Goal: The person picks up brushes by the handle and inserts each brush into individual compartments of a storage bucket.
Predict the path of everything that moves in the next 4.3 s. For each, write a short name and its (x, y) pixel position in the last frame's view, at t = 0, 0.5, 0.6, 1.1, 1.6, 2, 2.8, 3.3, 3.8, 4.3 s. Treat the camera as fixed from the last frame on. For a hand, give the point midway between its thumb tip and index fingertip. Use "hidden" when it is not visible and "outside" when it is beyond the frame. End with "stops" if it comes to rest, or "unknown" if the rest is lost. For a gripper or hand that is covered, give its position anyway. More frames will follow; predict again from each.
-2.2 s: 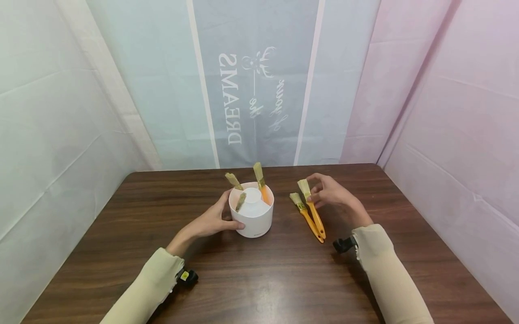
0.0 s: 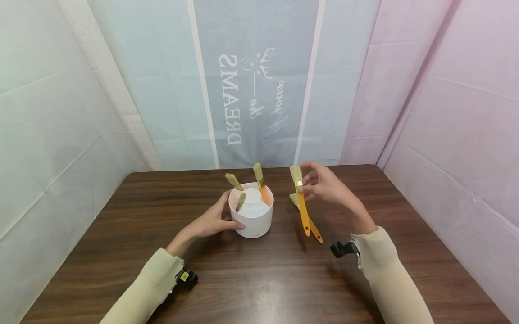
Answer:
orange-handled paintbrush: (302, 201) (300, 198) (299, 197) (295, 193) (289, 187) (286, 184) (281, 180) (280, 179) stops
right hand: (303, 180) (302, 176) (301, 175) (300, 169) (298, 163) (297, 161) (294, 159) (293, 159) (291, 162) (288, 163)

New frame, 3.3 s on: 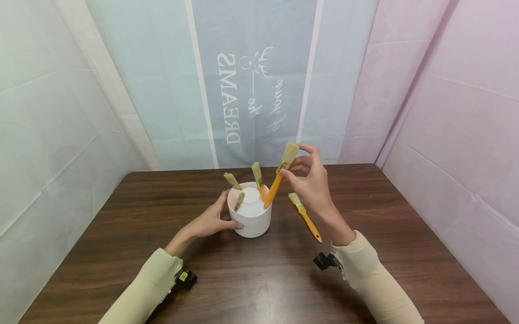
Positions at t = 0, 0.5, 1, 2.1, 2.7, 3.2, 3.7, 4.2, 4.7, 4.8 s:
orange-handled paintbrush: (278, 178) (277, 180) (275, 181) (275, 181) (274, 183) (274, 184) stops
right hand: (291, 159) (289, 161) (287, 162) (287, 160) (285, 163) (286, 163) (286, 165) stops

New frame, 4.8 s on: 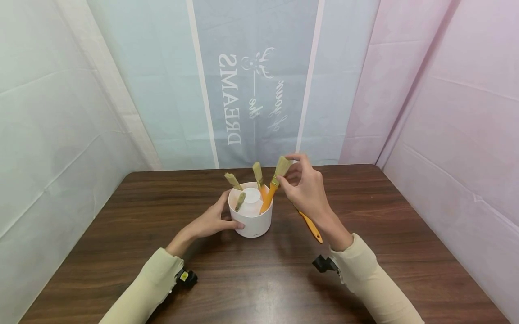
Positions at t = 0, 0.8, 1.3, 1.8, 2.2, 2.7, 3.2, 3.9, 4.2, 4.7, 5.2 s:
orange-handled paintbrush: (273, 188) (272, 190) (272, 191) (272, 192) (271, 192) (271, 193) (270, 195) (269, 197) (269, 199) (268, 201) (267, 202)
right hand: (285, 168) (284, 170) (284, 172) (283, 173) (282, 174) (281, 176) (281, 178) (279, 180) (278, 182) (276, 184) (275, 186)

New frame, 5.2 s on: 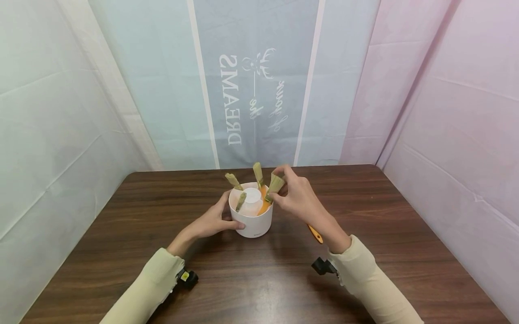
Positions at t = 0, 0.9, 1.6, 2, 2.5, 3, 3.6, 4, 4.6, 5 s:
right hand: (275, 186) (272, 188) (271, 189) (271, 190) (270, 191) (270, 191) (270, 190) (276, 186) (289, 188) (296, 194)

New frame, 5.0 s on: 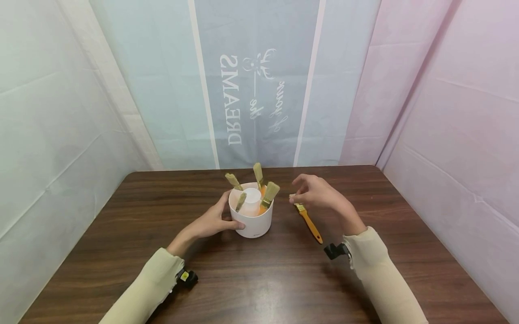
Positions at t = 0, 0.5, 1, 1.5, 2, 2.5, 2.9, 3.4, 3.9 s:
right hand: (295, 194) (303, 194) (307, 199) (306, 204) (306, 207) (305, 207) (304, 205) (304, 202) (304, 199)

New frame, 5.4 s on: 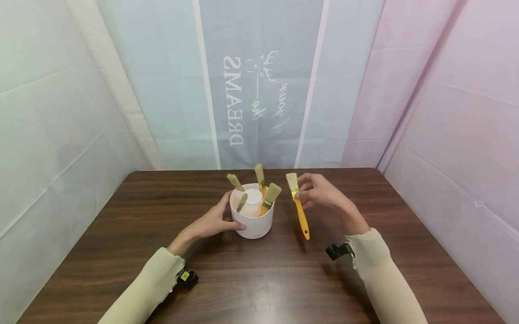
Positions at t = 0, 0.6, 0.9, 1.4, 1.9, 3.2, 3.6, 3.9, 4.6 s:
orange-handled paintbrush: (299, 206) (298, 203) (297, 202) (294, 201) (289, 199) (266, 175) (264, 173) (263, 173) (260, 175)
right hand: (300, 191) (299, 186) (298, 185) (296, 183) (291, 182) (276, 161) (273, 162) (270, 163) (266, 163)

